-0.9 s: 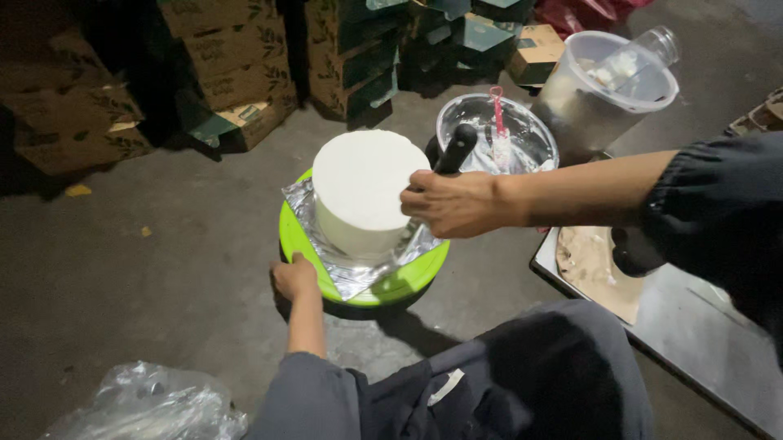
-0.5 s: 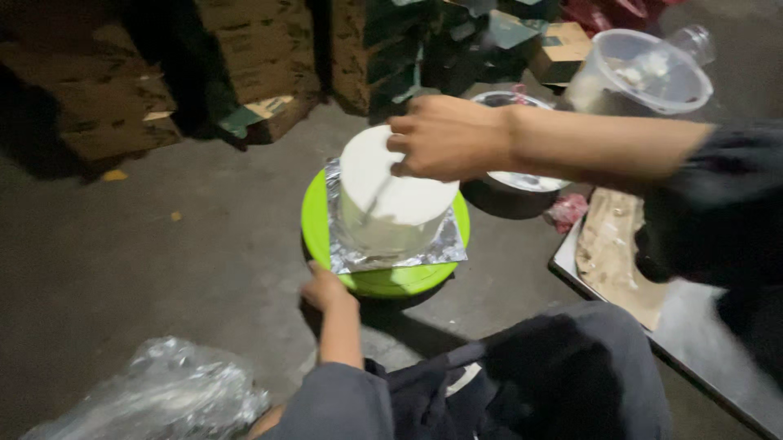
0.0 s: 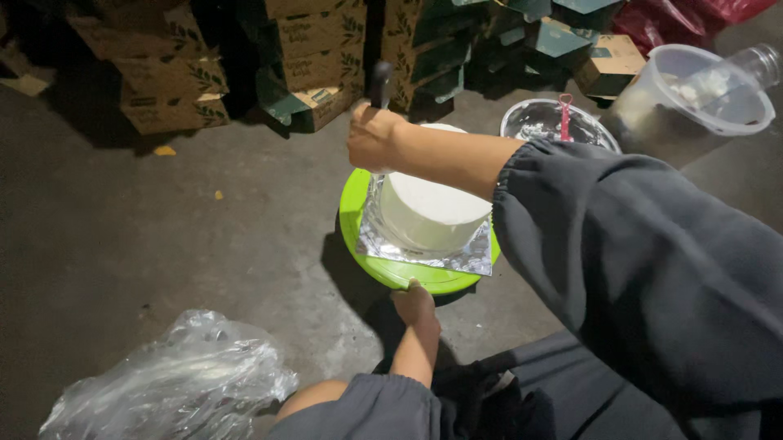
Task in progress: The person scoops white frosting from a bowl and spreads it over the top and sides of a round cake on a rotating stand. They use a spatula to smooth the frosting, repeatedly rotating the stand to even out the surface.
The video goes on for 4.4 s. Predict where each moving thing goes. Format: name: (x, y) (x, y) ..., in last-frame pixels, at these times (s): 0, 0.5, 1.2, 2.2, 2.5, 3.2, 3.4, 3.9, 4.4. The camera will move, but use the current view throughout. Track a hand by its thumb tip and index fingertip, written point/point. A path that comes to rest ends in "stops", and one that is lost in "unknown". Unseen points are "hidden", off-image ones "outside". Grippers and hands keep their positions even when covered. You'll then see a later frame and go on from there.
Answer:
black-handled icing spatula: (378, 122) (407, 161) (469, 192) (405, 115) (387, 123) (415, 173) (420, 179) (457, 195) (524, 186)
left hand: (409, 272)/(400, 279) (398, 269)/(390, 271) (370, 256)/(344, 257) (401, 261)/(402, 266) (408, 267)/(413, 274) (389, 261)/(389, 265) (387, 260)/(386, 261) (380, 255)/(374, 261) (357, 239)/(345, 248)
right hand: (372, 157)/(379, 149) (416, 186)/(426, 175) (491, 211)/(498, 203) (382, 157)/(399, 148) (386, 157)/(394, 150) (427, 203)/(432, 193) (434, 209)/(438, 198) (471, 220)/(478, 209) (528, 157)/(531, 156)

